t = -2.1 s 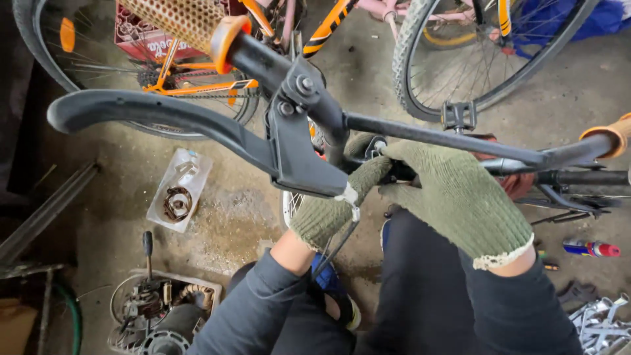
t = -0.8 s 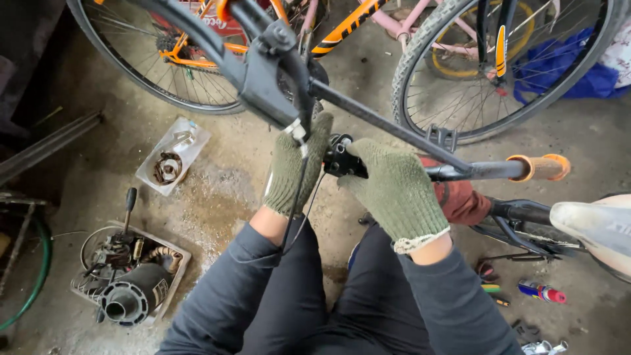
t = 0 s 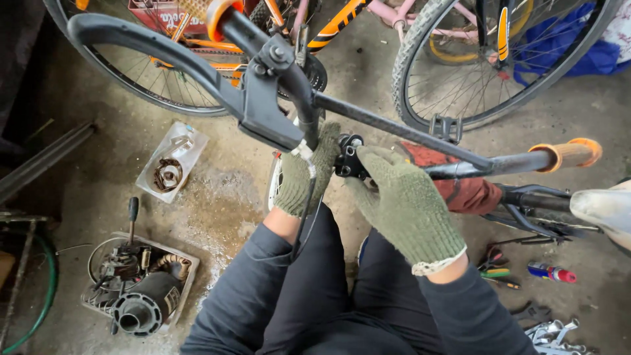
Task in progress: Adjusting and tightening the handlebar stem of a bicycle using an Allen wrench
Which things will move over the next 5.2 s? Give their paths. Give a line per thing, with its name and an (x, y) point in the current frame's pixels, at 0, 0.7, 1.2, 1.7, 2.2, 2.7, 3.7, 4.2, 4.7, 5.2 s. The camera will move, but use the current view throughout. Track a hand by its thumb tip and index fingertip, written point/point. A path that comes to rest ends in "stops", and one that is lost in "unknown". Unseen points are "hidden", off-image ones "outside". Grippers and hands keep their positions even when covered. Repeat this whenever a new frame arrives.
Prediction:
left hand: (335, 142)/(331, 126) (350, 163)/(349, 141) (350, 176)/(350, 141) (352, 171)/(351, 137) (334, 153)/(343, 137) (331, 145)/(332, 140) (362, 163)/(356, 137) (359, 162)/(354, 137) (353, 163)/(347, 134) (361, 167)/(354, 134)
right hand: (346, 191)/(350, 150) (354, 176)/(354, 147) (352, 181)/(355, 151) (358, 178)/(363, 144) (357, 180)/(358, 146) (344, 173)/(355, 139) (363, 180)/(362, 143) stops

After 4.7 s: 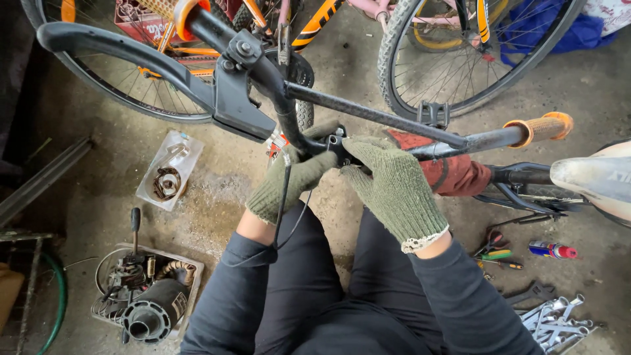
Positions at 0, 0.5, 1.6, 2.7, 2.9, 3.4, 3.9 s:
left hand: (340, 159)/(333, 131) (348, 162)/(339, 130) (347, 159)/(335, 128) (347, 158)/(339, 130) (346, 155)/(339, 129) (351, 152)/(342, 125) (353, 152)/(345, 123)
right hand: (352, 173)/(345, 140) (350, 174)/(346, 140) (349, 164)/(368, 141) (328, 195)/(327, 195) (313, 194)/(317, 187) (306, 186)/(319, 175) (312, 181)/(321, 169)

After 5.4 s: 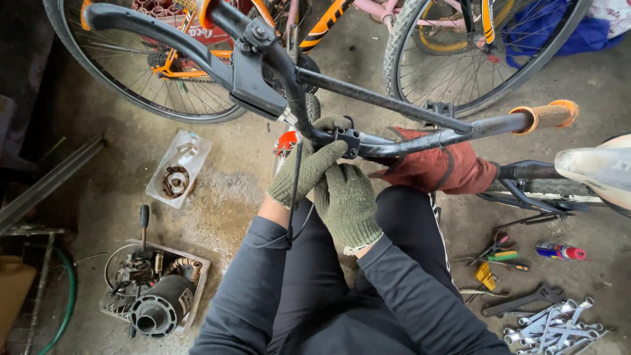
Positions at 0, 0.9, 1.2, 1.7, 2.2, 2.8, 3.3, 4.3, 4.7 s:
left hand: (344, 144)/(344, 119) (345, 143)/(342, 118) (346, 146)/(343, 120) (348, 147)/(343, 120) (346, 146)/(346, 123) (348, 145)/(348, 120) (349, 144)/(347, 119) (343, 131)/(346, 119) (341, 131)/(347, 123)
right hand: (315, 180)/(326, 166) (318, 181)/(326, 174) (320, 182)/(327, 167) (330, 177)/(334, 161) (362, 156)/(369, 138) (354, 155)/(366, 141) (362, 157)/(371, 137) (357, 161)/(359, 142) (358, 167)/(360, 146)

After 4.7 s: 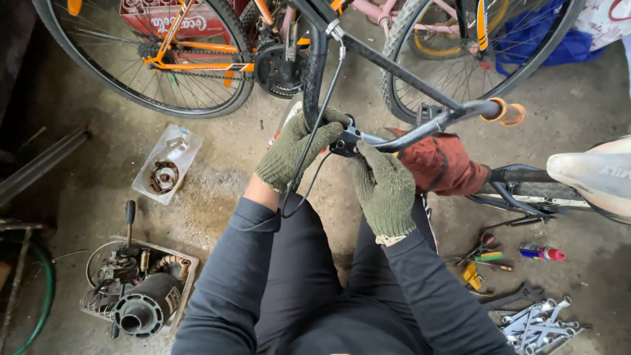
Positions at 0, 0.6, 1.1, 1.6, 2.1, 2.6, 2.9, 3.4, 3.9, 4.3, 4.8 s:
left hand: (342, 128)/(348, 121) (343, 130)/(350, 120) (339, 94)/(330, 108) (326, 95)/(319, 125) (334, 93)/(327, 83) (346, 86)/(341, 86) (344, 87)/(337, 93) (343, 94)/(339, 92) (343, 100)/(342, 92) (340, 96)/(333, 108) (337, 98)/(331, 107)
right hand: (356, 165)/(359, 144) (385, 140)/(394, 128) (387, 138)/(400, 137) (386, 137)/(395, 126) (361, 148)/(363, 131) (366, 148)/(364, 135) (367, 150)/(365, 140) (361, 155)/(358, 140) (356, 158)/(357, 141) (354, 150)/(362, 134) (352, 157)/(361, 146)

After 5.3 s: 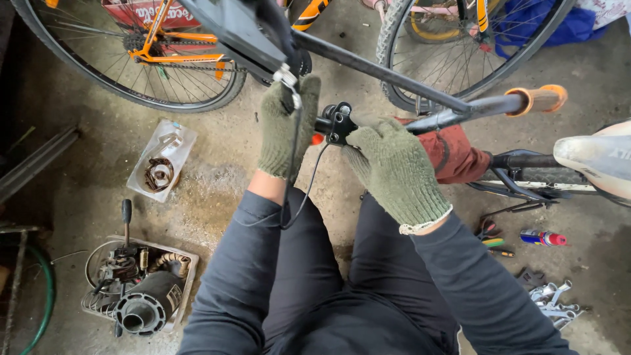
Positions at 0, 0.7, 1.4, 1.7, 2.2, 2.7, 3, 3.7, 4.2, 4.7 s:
left hand: (320, 87)/(314, 89) (316, 85)/(312, 100) (322, 86)/(318, 93) (325, 89)/(322, 93) (336, 111)/(326, 99) (351, 138)/(330, 99) (358, 134)/(341, 99) (347, 137)/(344, 118) (355, 140)/(342, 111) (360, 144)/(347, 113)
right hand: (350, 155)/(352, 139) (344, 152)/(348, 141) (347, 155)/(347, 137) (348, 155)/(349, 139) (350, 153)/(352, 132) (344, 157)/(345, 137) (348, 157)/(348, 137) (345, 158)/(346, 142) (346, 153)/(350, 141) (354, 197)/(363, 185)

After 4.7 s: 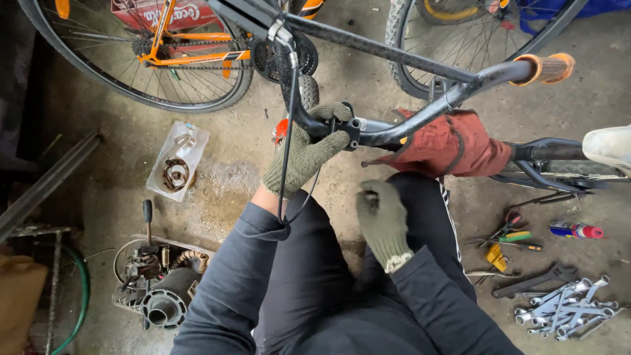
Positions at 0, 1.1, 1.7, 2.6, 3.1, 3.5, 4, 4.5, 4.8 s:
silver Allen wrench: hidden hidden hidden (459, 163) (373, 142) (370, 143) (423, 127) (415, 174) (396, 153)
left hand: (360, 140)/(347, 108) (352, 148)/(358, 123) (352, 150)/(358, 125) (361, 142)/(349, 112) (356, 140)/(348, 111) (350, 140)/(344, 111) (345, 144)/(348, 121) (356, 141)/(345, 109) (357, 140)/(348, 112)
right hand: (360, 194)/(370, 181) (331, 168)/(324, 167) (327, 165)/(319, 167) (414, 185)/(409, 176) (395, 141)/(390, 123) (393, 147)/(381, 123) (423, 145)/(429, 115) (408, 200)/(409, 179) (396, 182)/(404, 164)

